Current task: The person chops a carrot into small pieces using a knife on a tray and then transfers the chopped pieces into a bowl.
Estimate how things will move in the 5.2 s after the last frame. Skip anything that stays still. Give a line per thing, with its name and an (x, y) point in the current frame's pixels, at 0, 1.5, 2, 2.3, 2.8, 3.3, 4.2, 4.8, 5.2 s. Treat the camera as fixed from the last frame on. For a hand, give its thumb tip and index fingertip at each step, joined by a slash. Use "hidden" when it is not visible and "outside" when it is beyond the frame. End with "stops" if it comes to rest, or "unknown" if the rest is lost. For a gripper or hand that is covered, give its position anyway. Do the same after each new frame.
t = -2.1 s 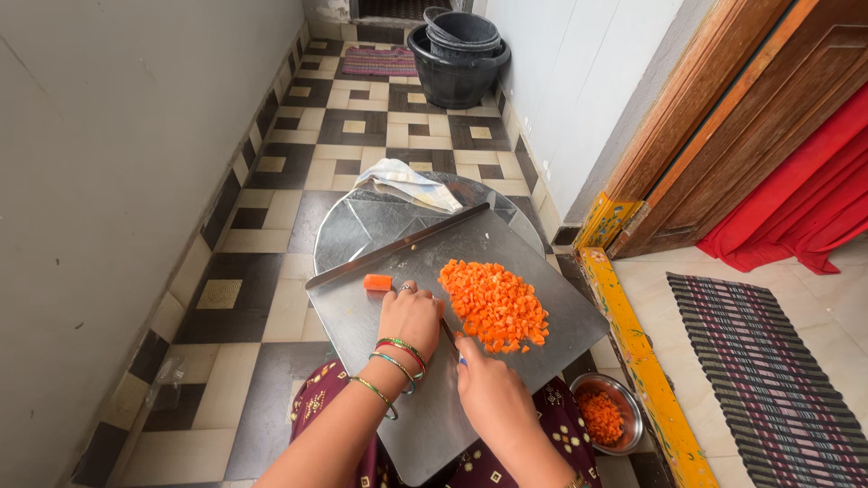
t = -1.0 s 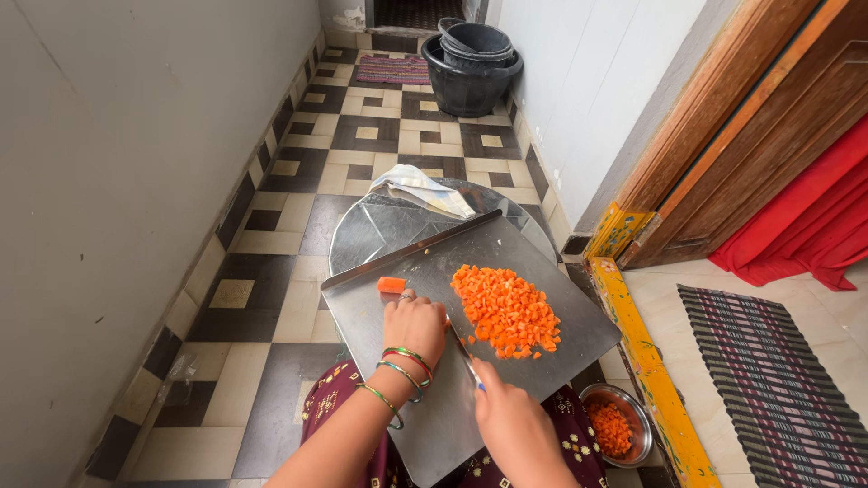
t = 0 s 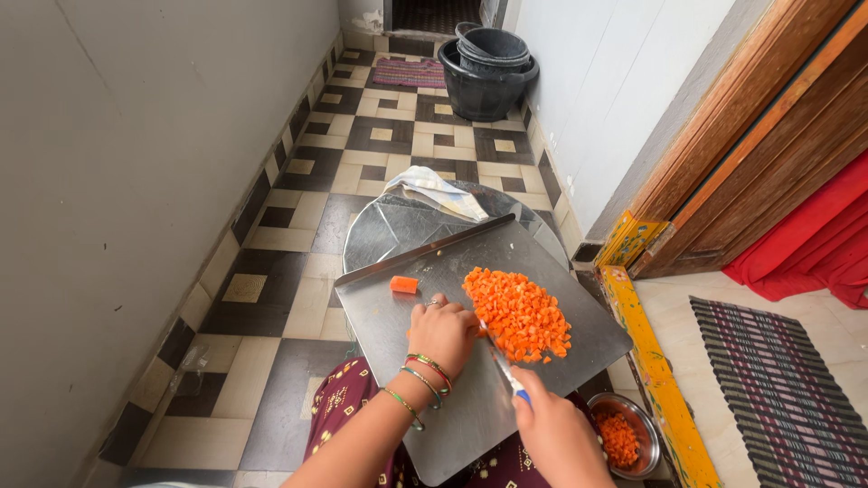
knife with blue and white handle: (506, 369) (475, 355) (470, 348) (469, 349) (470, 351) (466, 351) (484, 363) (501, 369) (489, 372)
bunch of carrot strips: (479, 328) (456, 325) (456, 325) (453, 324) (453, 324) (449, 323) (456, 324) (425, 334) (463, 333)
left hand: (471, 328)/(473, 332) (447, 320)/(448, 321) (444, 325)/(451, 325) (445, 322)/(444, 323) (437, 321)/(445, 319) (436, 320)/(440, 319) (456, 325)/(457, 327) (410, 334)/(422, 327) (453, 329)/(453, 333)
right hand: (518, 398)/(518, 371) (487, 387)/(487, 359) (480, 379)/(483, 355) (481, 382)/(484, 358) (481, 384)/(485, 359) (476, 387)/(481, 364) (498, 394)/(498, 370) (517, 404)/(515, 366) (501, 405)/(502, 371)

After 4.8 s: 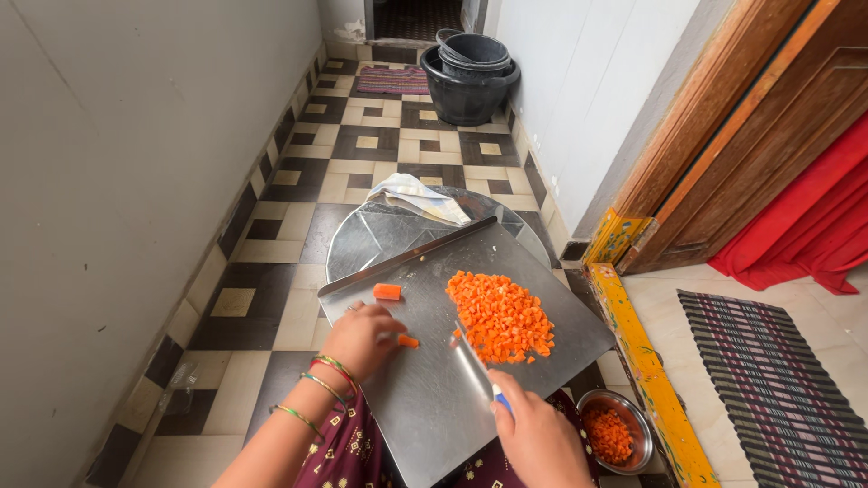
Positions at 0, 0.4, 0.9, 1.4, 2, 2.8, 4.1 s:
knife with blue and white handle: (481, 371) (470, 375) (467, 366) (472, 364) (461, 358) (456, 355) (461, 368)
bunch of carrot strips: (406, 340) (445, 337) (447, 337) (448, 339) (449, 341) (445, 339) (438, 337)
left hand: (391, 341)/(403, 333) (434, 334)/(434, 338) (439, 337)/(447, 330) (438, 334)/(442, 328) (437, 336)/(439, 330) (434, 335)/(436, 335) (430, 330)/(433, 331)
right hand: (498, 406)/(495, 368) (483, 408)/(483, 374) (477, 393)/(476, 367) (484, 397)/(485, 368) (465, 379)/(467, 353) (462, 376)/(463, 351) (474, 400)/(474, 371)

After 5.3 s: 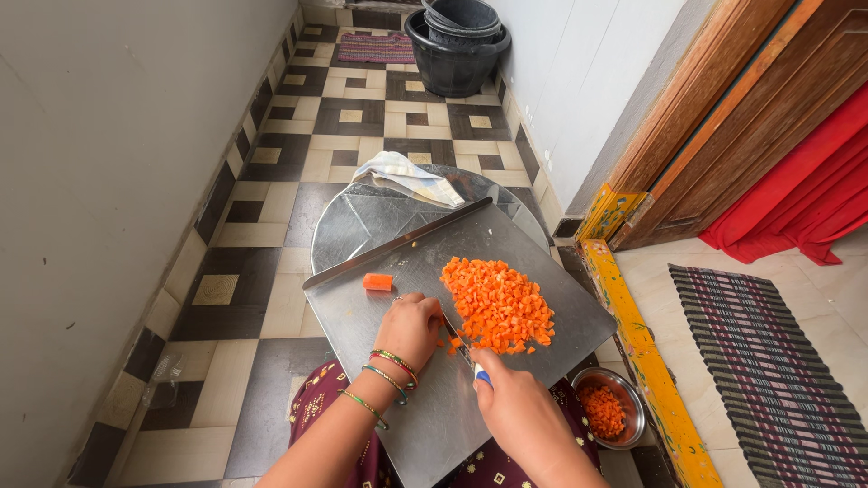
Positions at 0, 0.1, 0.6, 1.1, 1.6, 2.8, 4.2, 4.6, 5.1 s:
knife with blue and white handle: (467, 354) (464, 353) (475, 341) (533, 354) (487, 358) (462, 344) (451, 337) (437, 319) (428, 318)
carrot chunk: (377, 282) (377, 282) (377, 282) (377, 282) (391, 268) (428, 316) stops
left hand: (434, 319)/(437, 319) (434, 319)/(437, 319) (443, 318)/(446, 318) (492, 312)/(509, 304) (404, 265)/(403, 264) (429, 328)/(425, 303) (430, 331)/(425, 316) (436, 334)/(430, 317) (436, 329)/(422, 315)
right hand: (479, 381)/(477, 354) (476, 380)/(476, 352) (501, 390)/(493, 351) (544, 391)/(545, 357) (506, 387)/(507, 364) (474, 373)/(477, 352) (460, 363)/(473, 337) (447, 352)/(460, 338) (450, 360)/(448, 334)

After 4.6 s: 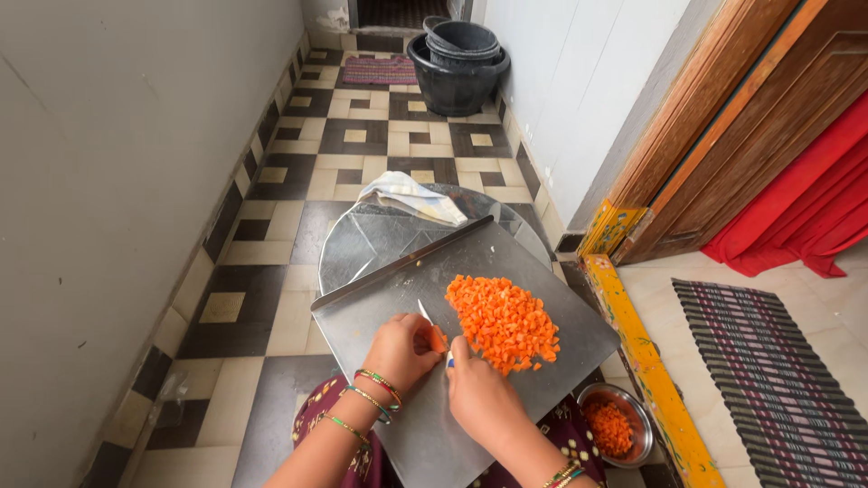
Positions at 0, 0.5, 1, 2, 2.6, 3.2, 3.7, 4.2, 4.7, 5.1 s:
knife with blue and white handle: (438, 336) (429, 335) (466, 402) (441, 378) (416, 332) (479, 388) (469, 373) (465, 370) (443, 341) (481, 402)
carrot chunk: (433, 338) (429, 338) (431, 341) (418, 348) (416, 344) (427, 358) (444, 349) stops
left hand: (437, 351)/(431, 335) (437, 346)/(424, 332) (429, 344)/(431, 324) (424, 366)/(416, 337) (419, 359)/(414, 337) (432, 372)/(418, 328) (448, 358)/(442, 337) (445, 360)/(441, 345) (442, 357)/(439, 347) (439, 359)/(434, 336)
right hand: (448, 369)/(460, 355) (451, 377)/(449, 351) (481, 442)/(494, 434) (451, 412)/(465, 400) (431, 373)/(441, 360) (498, 429)/(505, 404) (482, 406)/(492, 391) (478, 402)/(493, 394) (457, 376)/(470, 350) (501, 442)/(509, 423)

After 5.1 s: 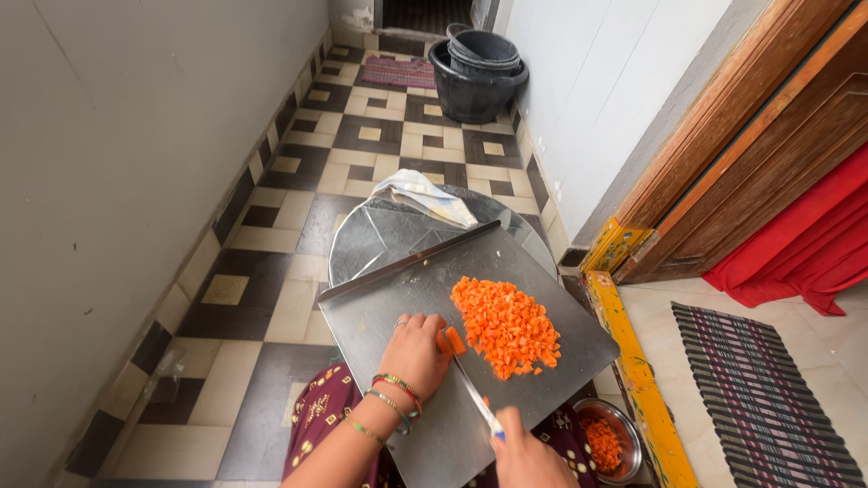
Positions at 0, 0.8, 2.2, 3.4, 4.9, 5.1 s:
knife with blue and white handle: (479, 401) (478, 364) (466, 334) (475, 362) (458, 336) (464, 352)
left hand: (442, 354)/(439, 331) (447, 330)/(454, 321) (447, 327)/(450, 321) (445, 345)/(446, 320) (439, 344)/(442, 322) (440, 332)/(439, 321)
right hand: (496, 442)/(506, 425) (486, 397)/(492, 375) (476, 370)/(481, 350) (487, 395)/(498, 385) (464, 358)/(471, 344) (474, 385)/(482, 372)

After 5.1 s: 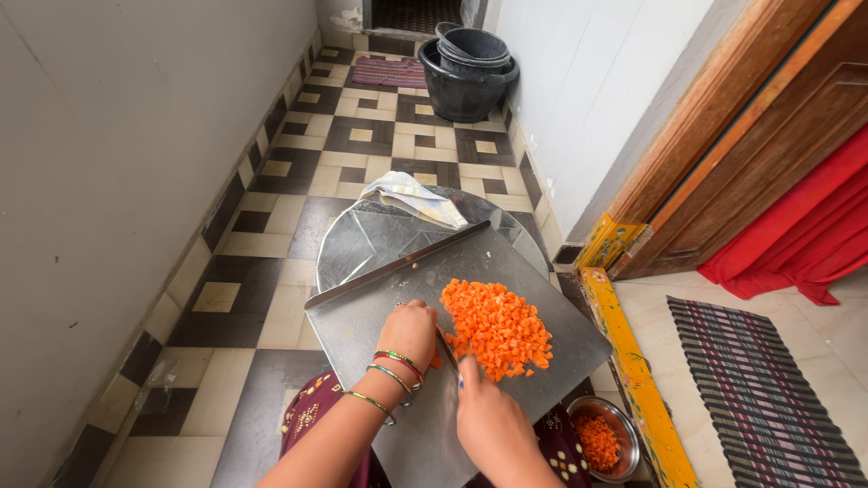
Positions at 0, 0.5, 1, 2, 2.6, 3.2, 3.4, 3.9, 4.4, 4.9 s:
knife with blue and white handle: (452, 358) (448, 348) (464, 360) (461, 360) (456, 359) (448, 343) (450, 344) (454, 358) (459, 359) (466, 374)
carrot chunk: (439, 339) (444, 340) (438, 348) (441, 342) (440, 345) (440, 338) (442, 339) (437, 346) (435, 347) (427, 365)
left hand: (429, 337)/(427, 325) (430, 335)/(430, 324) (430, 347)/(427, 328) (428, 330)/(432, 321) (433, 327)/(431, 321) (429, 331)/(433, 322) (430, 332)/(432, 324) (431, 345)/(429, 326) (428, 323)/(426, 323) (428, 366)/(419, 364)
right hand: (462, 391)/(470, 377) (456, 374)/(463, 354) (475, 392)/(486, 378) (471, 388)/(479, 372) (466, 388)/(474, 374) (456, 369)/(464, 351) (460, 370)/(468, 357) (467, 381)/(475, 370) (472, 389)/(478, 369) (481, 408)/(484, 384)

